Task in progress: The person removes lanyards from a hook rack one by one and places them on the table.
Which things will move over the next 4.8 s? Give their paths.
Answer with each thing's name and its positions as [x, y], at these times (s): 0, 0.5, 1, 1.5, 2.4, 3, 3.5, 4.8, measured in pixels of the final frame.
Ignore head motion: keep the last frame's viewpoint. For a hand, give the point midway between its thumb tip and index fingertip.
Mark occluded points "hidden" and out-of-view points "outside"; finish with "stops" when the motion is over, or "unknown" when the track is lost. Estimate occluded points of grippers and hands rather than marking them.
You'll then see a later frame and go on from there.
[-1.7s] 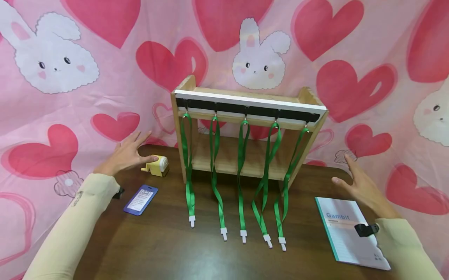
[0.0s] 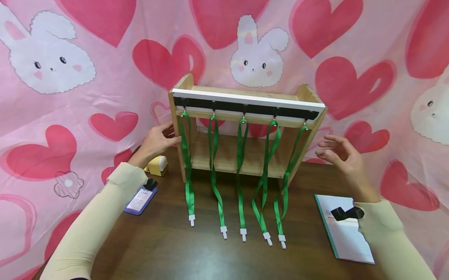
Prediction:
green lanyard with white clip: [285, 185] [285, 185] [285, 185] [285, 185] [285, 186] [286, 185] [287, 186] [297, 207]
right hand: [327, 145] [314, 137] [307, 131] [302, 128] [305, 130] [305, 129] [307, 132] [315, 163]

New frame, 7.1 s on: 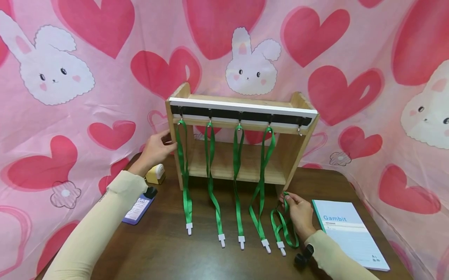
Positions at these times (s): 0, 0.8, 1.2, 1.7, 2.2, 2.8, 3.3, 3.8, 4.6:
right hand: [286, 195] [286, 198] [287, 200] [288, 201] [289, 199] [304, 179] [325, 155] [300, 140] [270, 134]

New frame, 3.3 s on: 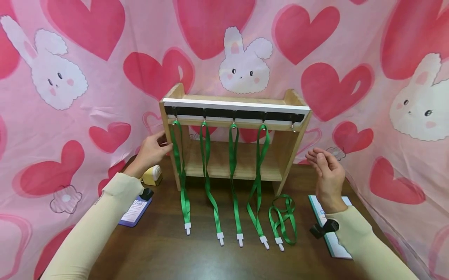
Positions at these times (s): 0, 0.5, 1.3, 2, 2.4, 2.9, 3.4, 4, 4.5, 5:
green lanyard with white clip: [257, 182] [257, 182] [257, 182] [255, 181] [257, 181] [258, 181] [260, 181] [265, 185] [265, 202] [258, 212]
right hand: [318, 151] [293, 137] [264, 131] [259, 130] [258, 129] [261, 130] [262, 131] [268, 137] [270, 158] [253, 186]

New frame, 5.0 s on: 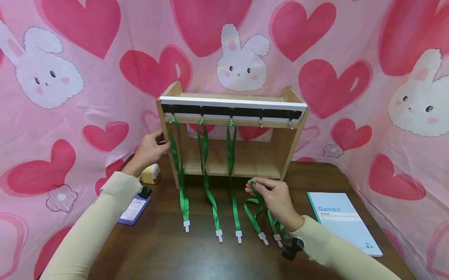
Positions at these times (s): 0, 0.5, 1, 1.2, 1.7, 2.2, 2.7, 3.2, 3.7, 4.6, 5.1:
right hand: [251, 183] [249, 196] [253, 193] [253, 193] [255, 195] [255, 196] [257, 194] [262, 174] [258, 140] [234, 127] [228, 127]

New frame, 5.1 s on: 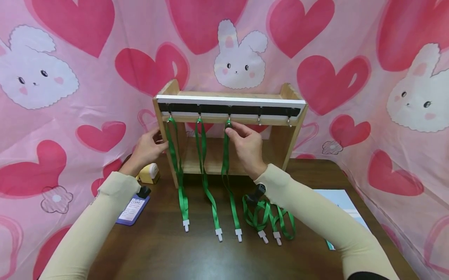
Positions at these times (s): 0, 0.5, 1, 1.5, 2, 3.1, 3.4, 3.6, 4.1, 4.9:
green lanyard with white clip: [225, 174] [222, 174] [223, 175] [223, 175] [225, 175] [232, 185] [232, 190] [232, 197] [233, 213] [234, 215]
right hand: [226, 125] [221, 125] [225, 125] [226, 125] [226, 126] [236, 146] [238, 161] [236, 176] [233, 198] [232, 197]

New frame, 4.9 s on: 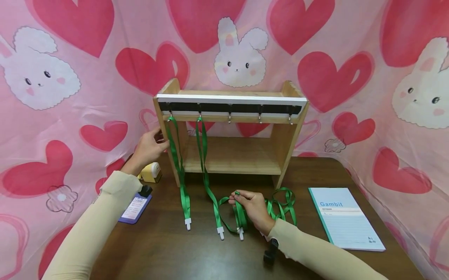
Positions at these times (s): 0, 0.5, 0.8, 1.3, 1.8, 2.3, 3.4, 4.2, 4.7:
right hand: [233, 196] [232, 193] [232, 193] [232, 193] [233, 192] [235, 191] [245, 150] [218, 126] [202, 119]

